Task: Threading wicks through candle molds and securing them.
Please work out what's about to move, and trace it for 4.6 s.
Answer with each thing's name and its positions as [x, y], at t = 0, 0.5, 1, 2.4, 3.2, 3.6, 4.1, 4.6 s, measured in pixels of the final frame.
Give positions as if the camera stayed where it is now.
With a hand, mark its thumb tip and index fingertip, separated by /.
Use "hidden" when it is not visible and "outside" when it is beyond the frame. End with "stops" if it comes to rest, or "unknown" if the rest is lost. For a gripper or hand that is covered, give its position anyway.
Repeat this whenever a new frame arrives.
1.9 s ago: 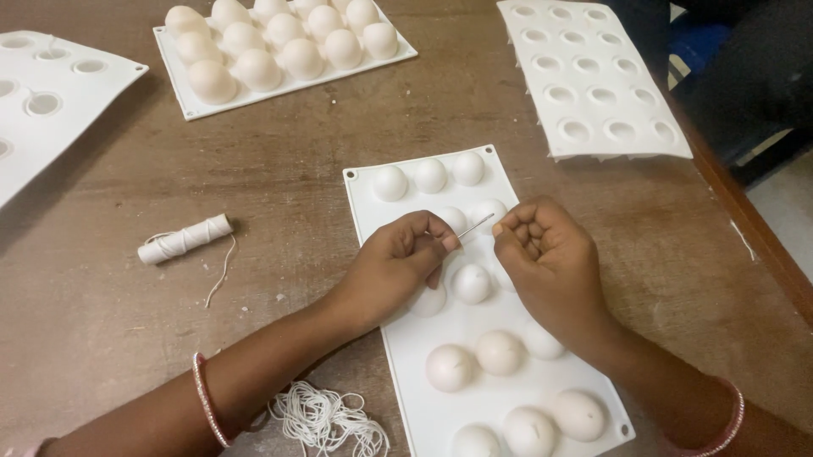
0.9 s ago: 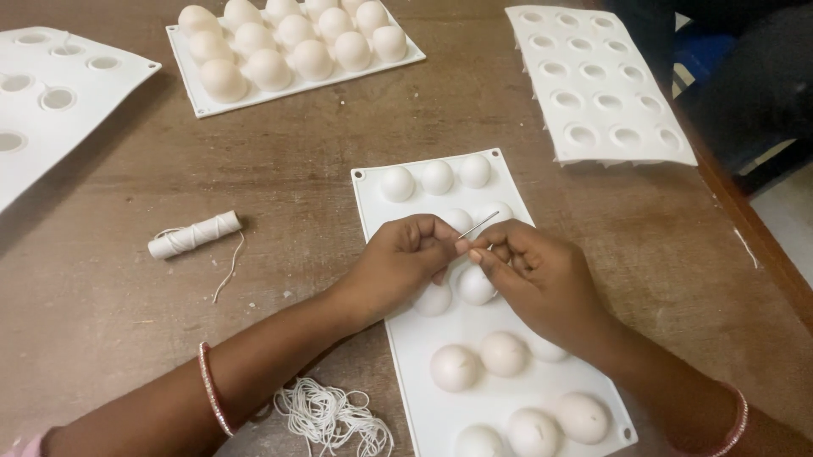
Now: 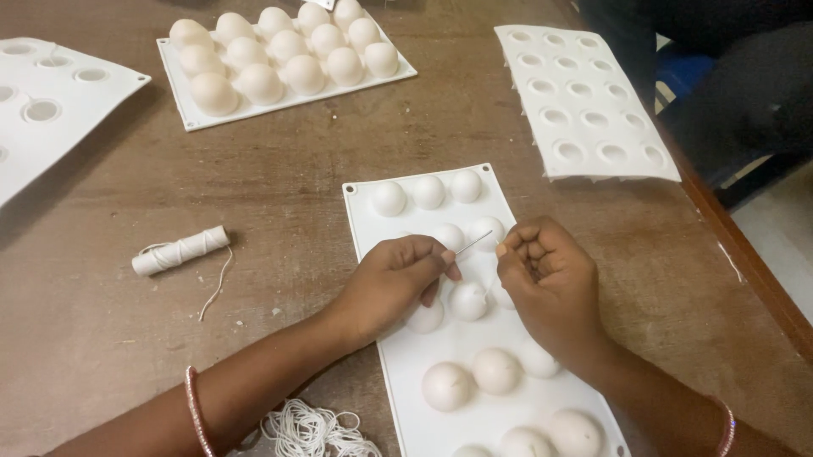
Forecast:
long metal needle: [447, 259] [447, 262] [448, 261] [448, 262] [457, 267] [458, 271] [455, 266] [455, 262]
short white wick: [500, 246] [494, 247] [496, 246] [490, 239] [493, 267] [499, 253] [495, 248] [499, 236]
right hand: [501, 252]/[505, 248] [495, 257]/[497, 252] [500, 255]/[498, 254] [494, 251]/[494, 244] [497, 245]/[482, 255] [502, 232]/[498, 241] [514, 222]/[505, 238] [517, 214]/[502, 228]

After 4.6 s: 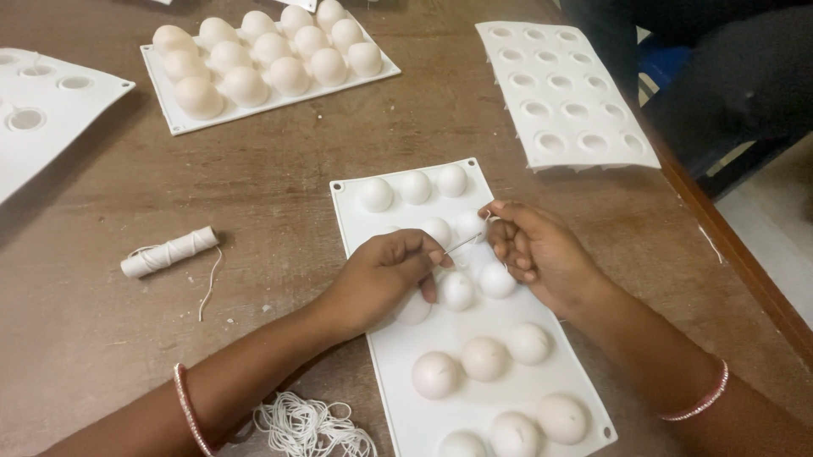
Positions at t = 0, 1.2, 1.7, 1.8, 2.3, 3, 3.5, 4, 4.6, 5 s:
white silicone dome mold: [457, 296] [515, 285] [516, 310] [512, 314] [520, 314] [514, 312] stops
long metal needle: [441, 256] [413, 200] [406, 217] [412, 222] [548, 226] [528, 220] [520, 226] [515, 227] [469, 254] [460, 246]
short white wick: [484, 228] [410, 153] [396, 148] [405, 156] [629, 192] [604, 164] [590, 168] [581, 169] [498, 217] [484, 205]
left hand: [433, 257]/[447, 270] [416, 209]/[419, 206] [409, 213]/[406, 202] [415, 219]/[412, 208] [453, 257]/[455, 230] [447, 313]/[431, 291] [440, 310]/[435, 297] [444, 313]/[431, 299] [442, 306]/[427, 299] [445, 304]/[427, 295]
right hand: [501, 207]/[487, 221] [497, 256]/[482, 235] [432, 341]/[434, 313] [431, 338]/[435, 322] [472, 272]/[457, 261] [478, 261]/[464, 268] [469, 271]/[459, 276] [469, 272]/[458, 277] [445, 286]/[440, 281] [440, 289]/[433, 289]

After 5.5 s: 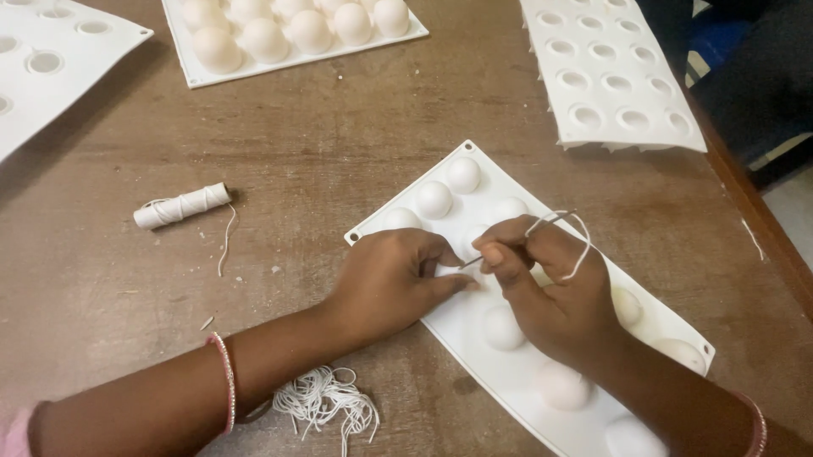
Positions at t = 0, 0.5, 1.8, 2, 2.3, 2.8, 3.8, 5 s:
long metal needle: [516, 240] [509, 226] [508, 244] [514, 233] [526, 209] [545, 202] [531, 197] [526, 223]
short white wick: [569, 215] [554, 187] [564, 220] [563, 198] [579, 160] [594, 160] [599, 126] [603, 187]
left hand: [464, 285]/[447, 269] [466, 289]/[449, 271] [468, 293]/[454, 262] [472, 292]/[458, 257] [459, 278]/[426, 254] [440, 285]/[430, 260] [446, 283]/[440, 258] [421, 273]/[439, 249]
right hand: [484, 259]/[480, 254] [494, 241]/[482, 252] [487, 266]/[473, 273] [490, 257]/[476, 267] [522, 205]/[500, 228] [551, 196]/[529, 215] [481, 238]/[479, 229] [468, 278]/[458, 239]

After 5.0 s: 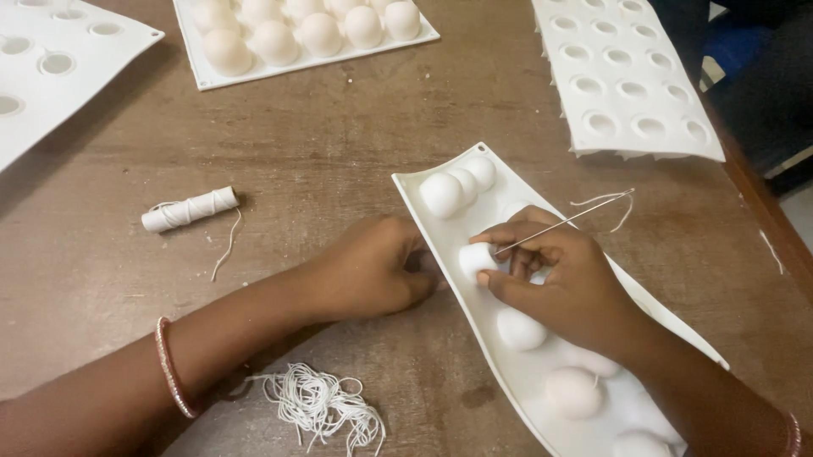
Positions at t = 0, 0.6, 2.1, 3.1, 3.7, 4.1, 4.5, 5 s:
long metal needle: [540, 232] [523, 239] [479, 261] [434, 278] [435, 277] [405, 297] [391, 304] [385, 313]
short white wick: [622, 196] [606, 202] [566, 229] [524, 243] [521, 240] [502, 260] [493, 262] [490, 263]
left hand: [431, 283]/[450, 258] [420, 282]/[441, 265] [381, 305]/[383, 308] [350, 326]/[348, 319] [434, 292]/[439, 280] [403, 300]/[402, 307] [397, 306]/[394, 315] [394, 313]/[385, 327]
right hand: [480, 289]/[469, 249] [491, 268]/[471, 246] [506, 253]/[495, 250] [522, 248]/[508, 243] [518, 241]/[506, 241] [508, 259]/[505, 250] [501, 258]/[496, 247] [498, 260]/[497, 250]

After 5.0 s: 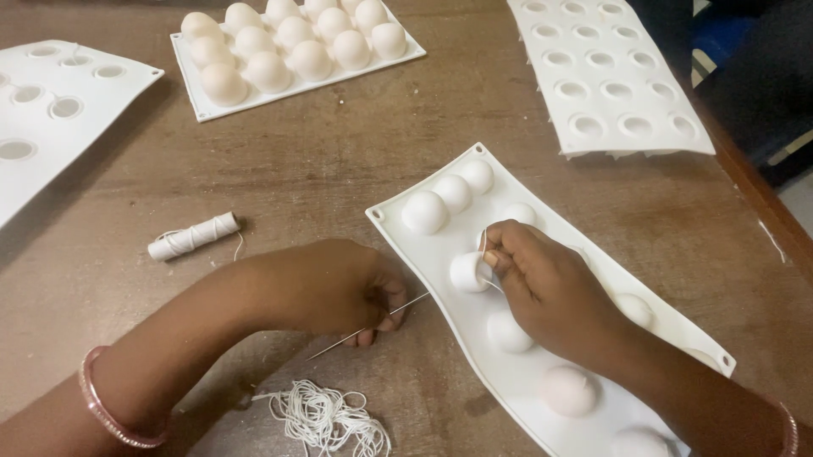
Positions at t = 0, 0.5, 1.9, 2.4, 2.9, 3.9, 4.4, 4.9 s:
long metal needle: [380, 320] [375, 329] [337, 310] [332, 317] [328, 331] [319, 342] [324, 340] [321, 328]
short white wick: [483, 264] [479, 262] [468, 267] [469, 267] [463, 273] [462, 272] [458, 275] [481, 261]
left hand: [389, 319]/[381, 334] [387, 322]/[381, 337] [351, 313]/[348, 323] [339, 317]/[336, 329] [331, 332]/[328, 342] [336, 337]/[329, 347] [331, 342]/[332, 350] [320, 342]/[309, 347]
right hand: [489, 260]/[489, 251] [481, 266]/[477, 259] [479, 269]/[472, 273] [481, 271]/[475, 271] [470, 282]/[471, 276] [469, 284]/[472, 278] [469, 281]/[469, 266] [486, 271]/[478, 243]

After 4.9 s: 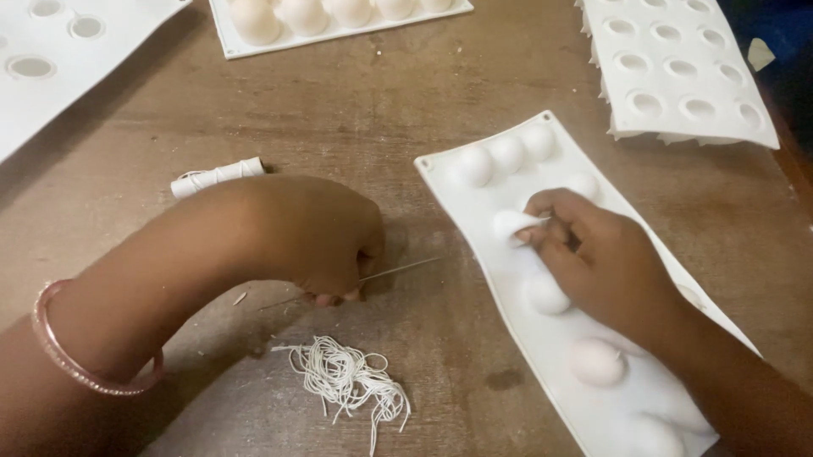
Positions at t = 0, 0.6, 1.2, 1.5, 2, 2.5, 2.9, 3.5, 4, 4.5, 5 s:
white silicone dome mold: [588, 277] [594, 256] stops
long metal needle: [349, 283] [481, 164] [491, 179] [485, 198] [494, 257] [473, 259] [486, 218] [518, 178] [492, 194] [483, 169] [475, 188]
short white wick: hidden hidden [401, 383] [418, 355] [448, 317] [452, 318] [458, 293] [471, 305] [494, 282] [512, 239] [497, 259]
left hand: [347, 297]/[335, 300] [426, 185]/[442, 194] [445, 190]/[444, 202] [450, 205]/[437, 221] [463, 306]/[435, 307] [452, 312]/[427, 308] [472, 276]/[450, 271] [516, 260]/[479, 254] [494, 259]/[468, 254] [491, 221]/[479, 239] [490, 240]/[496, 230]
right hand: [524, 245]/[517, 216] [443, 426]/[427, 381] [444, 416]/[417, 395] [440, 370]/[441, 363] [478, 307]/[471, 306] [477, 300]/[467, 307] [463, 320]/[459, 322] [435, 372]/[431, 365] [521, 294]/[526, 240] [514, 259]/[501, 244] [495, 265]/[499, 203]

